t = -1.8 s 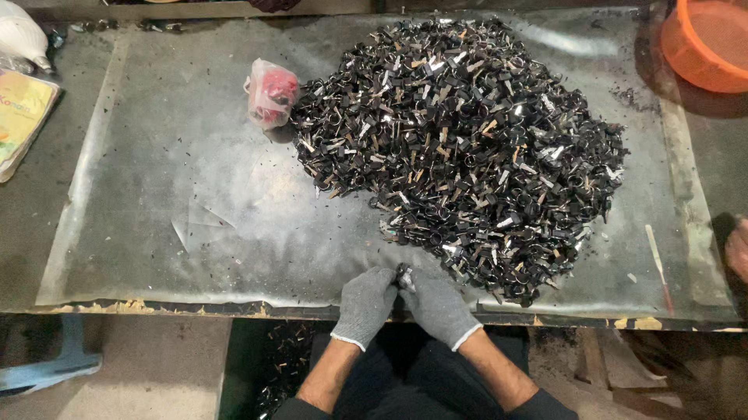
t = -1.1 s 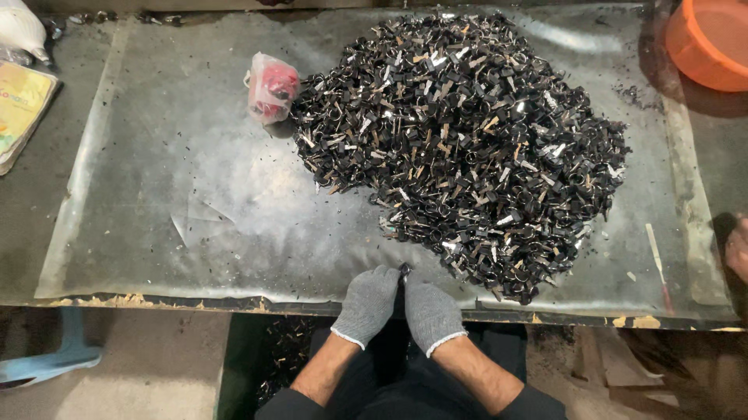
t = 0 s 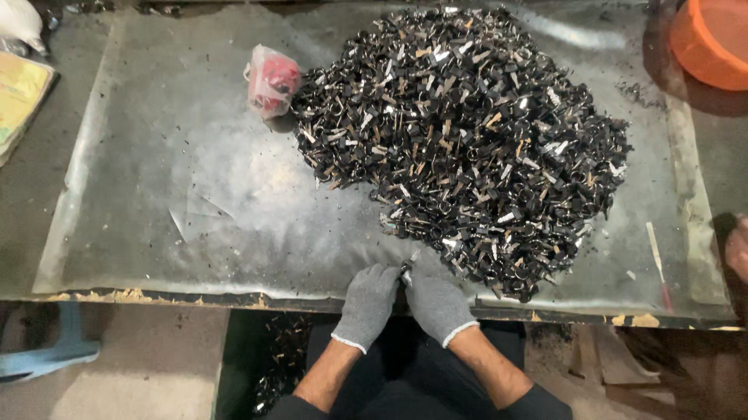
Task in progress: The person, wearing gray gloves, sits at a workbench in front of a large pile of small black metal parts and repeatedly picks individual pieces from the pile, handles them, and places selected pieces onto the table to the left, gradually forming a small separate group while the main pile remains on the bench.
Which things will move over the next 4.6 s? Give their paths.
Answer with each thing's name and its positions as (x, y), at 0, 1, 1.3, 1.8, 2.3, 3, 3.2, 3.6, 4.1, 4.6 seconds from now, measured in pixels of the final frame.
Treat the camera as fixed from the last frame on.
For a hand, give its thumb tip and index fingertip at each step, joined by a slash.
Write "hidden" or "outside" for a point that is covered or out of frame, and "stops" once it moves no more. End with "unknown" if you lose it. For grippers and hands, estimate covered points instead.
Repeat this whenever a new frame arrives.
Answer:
small black clip with metal prong: (406, 267) (396, 269) (395, 265) (406, 270) (390, 265) (393, 266) (396, 263) (402, 266) (404, 260) (395, 268)
left hand: (391, 288)/(395, 274) (388, 284)/(387, 276) (386, 291)/(398, 271) (397, 290)/(400, 275) (393, 278)/(384, 263) (390, 280)/(390, 272) (390, 282)/(391, 275) (391, 281)/(393, 274) (387, 286)/(396, 267) (391, 287)/(380, 286)
right hand: (412, 287)/(419, 262) (415, 292)/(417, 283) (410, 294)/(412, 283) (417, 285)/(420, 243) (414, 291)/(428, 277) (403, 284)/(393, 247) (410, 276)/(411, 238) (402, 285)/(406, 278) (413, 288)/(414, 280) (414, 293)/(418, 254)

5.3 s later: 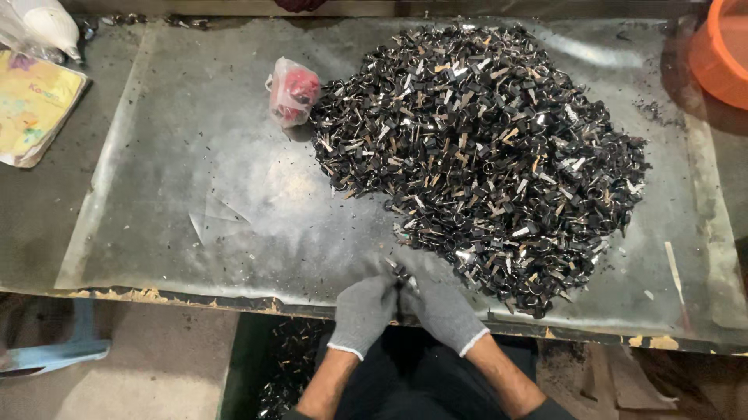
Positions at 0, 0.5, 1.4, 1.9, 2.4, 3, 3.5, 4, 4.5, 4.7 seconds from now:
left hand: (392, 288)/(389, 282) (416, 246)/(415, 236) (401, 286)/(401, 281) (406, 286)/(406, 279) (406, 285)/(406, 279) (405, 290)/(406, 281) (402, 292)/(404, 286) (403, 291)/(405, 284) (397, 293)/(408, 275) (394, 287)/(394, 270)
right hand: (408, 294)/(405, 258) (416, 304)/(421, 280) (422, 290)/(424, 289) (430, 298)/(431, 287) (425, 290)/(425, 286) (418, 295)/(429, 256) (424, 286)/(424, 268) (422, 291)/(419, 266) (422, 297)/(424, 286) (410, 284)/(410, 266)

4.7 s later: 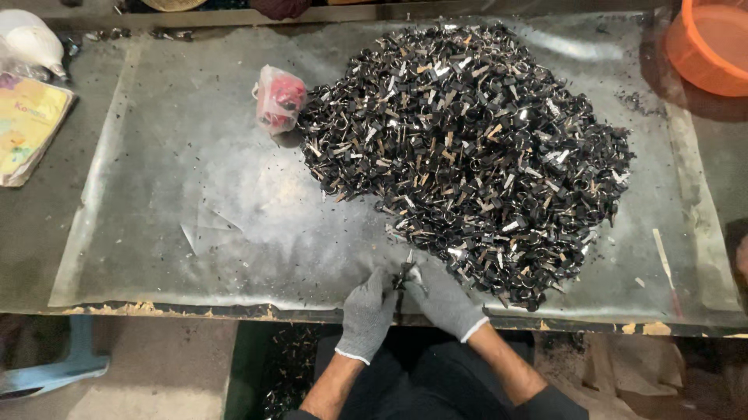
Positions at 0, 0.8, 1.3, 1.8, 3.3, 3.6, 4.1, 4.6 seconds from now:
small metal blade tool: (414, 275) (417, 280) (419, 283) (412, 283) (403, 286) (415, 291) (411, 285) hidden
left hand: (390, 287)/(389, 271) (399, 298)/(393, 297) (399, 298)/(388, 302) (392, 281)/(396, 270) (389, 293)/(394, 273) (392, 296)/(390, 288) (397, 295)/(392, 297) (394, 291)/(391, 295)
right hand: (405, 284)/(404, 266) (422, 292)/(416, 272) (416, 293)/(424, 277) (419, 295)/(417, 272) (408, 296)/(410, 283) (421, 299)/(427, 291) (412, 290)/(415, 271) (418, 286)/(424, 257)

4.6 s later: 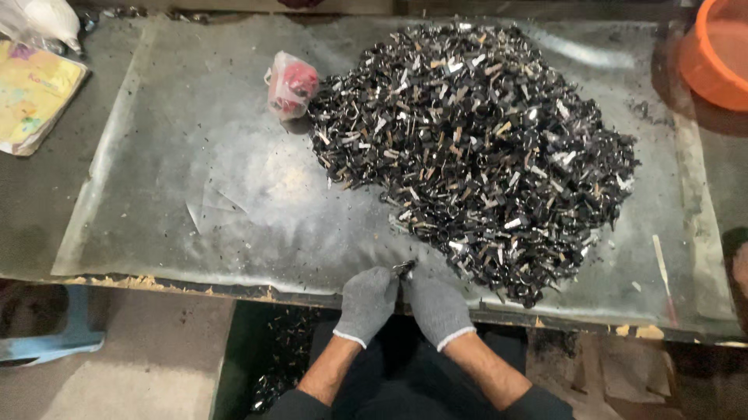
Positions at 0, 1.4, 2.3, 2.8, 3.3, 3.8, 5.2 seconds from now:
left hand: (393, 283)/(389, 286) (400, 281)/(398, 259) (398, 282)/(398, 276) (401, 282)/(401, 272) (393, 287)/(399, 275) (395, 284)/(399, 277) (401, 286)/(397, 288)
right hand: (417, 279)/(424, 251) (422, 291)/(424, 269) (433, 285)/(432, 270) (418, 286)/(420, 276) (413, 290)/(419, 282) (419, 292)/(425, 286) (420, 286)/(423, 278)

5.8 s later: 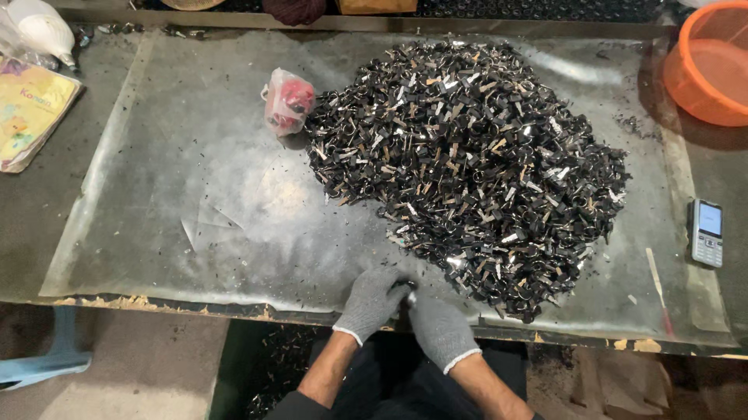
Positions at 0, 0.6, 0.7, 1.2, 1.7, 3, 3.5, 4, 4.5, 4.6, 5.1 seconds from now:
small black clip with metal prong: hidden hidden hidden hidden hidden hidden hidden hidden (323, 209) (323, 206) (419, 277)
left hand: (406, 291)/(404, 280) (393, 297)/(393, 290) (393, 297)/(393, 290) (395, 297)/(389, 293) (391, 298)/(393, 279) (386, 298)/(382, 295) (411, 248)/(412, 240) (403, 294)/(413, 282) (324, 232)/(302, 216) (324, 216)/(302, 202) (407, 301)/(414, 285)
right hand: (419, 313)/(421, 306) (407, 300)/(413, 272) (410, 302)/(414, 291) (419, 304)/(416, 289) (413, 293)/(416, 287) (415, 308)/(419, 294) (413, 304)/(416, 270) (421, 310)/(427, 288) (412, 309)/(420, 290) (412, 309)/(419, 288) (419, 314)/(425, 296)

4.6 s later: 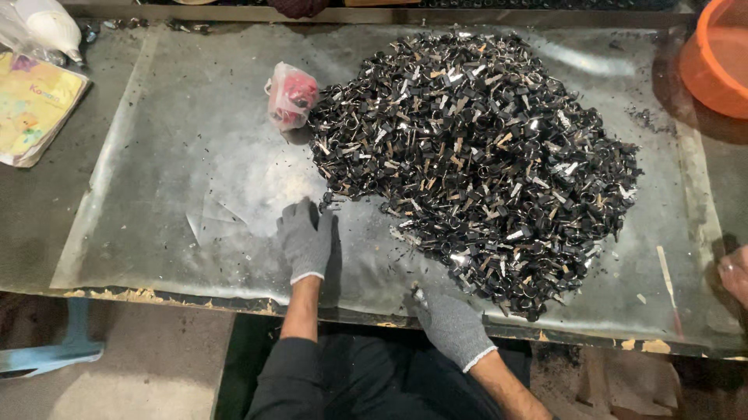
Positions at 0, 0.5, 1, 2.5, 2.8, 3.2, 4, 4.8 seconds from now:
small black clip with metal prong: (326, 202) (422, 274) (415, 276) (410, 271) (411, 272) (416, 283) hidden hidden
small metal blade tool: (418, 294) (424, 298) (425, 303) hidden (413, 291) (409, 295) (404, 314) hidden
left hand: (327, 211)/(306, 197) (411, 298)/(417, 282) (404, 297)/(393, 279) (396, 298)/(407, 280) (396, 298)/(399, 286) (399, 300)/(399, 295) (406, 281)/(418, 262) (399, 293)/(401, 288)
right hand: (416, 306)/(423, 285) (423, 311)/(429, 293) (422, 314)/(427, 290) (419, 303)/(421, 278) (417, 303)/(422, 291) (420, 304)/(426, 301) (408, 329)/(410, 305) (424, 301)/(423, 297)

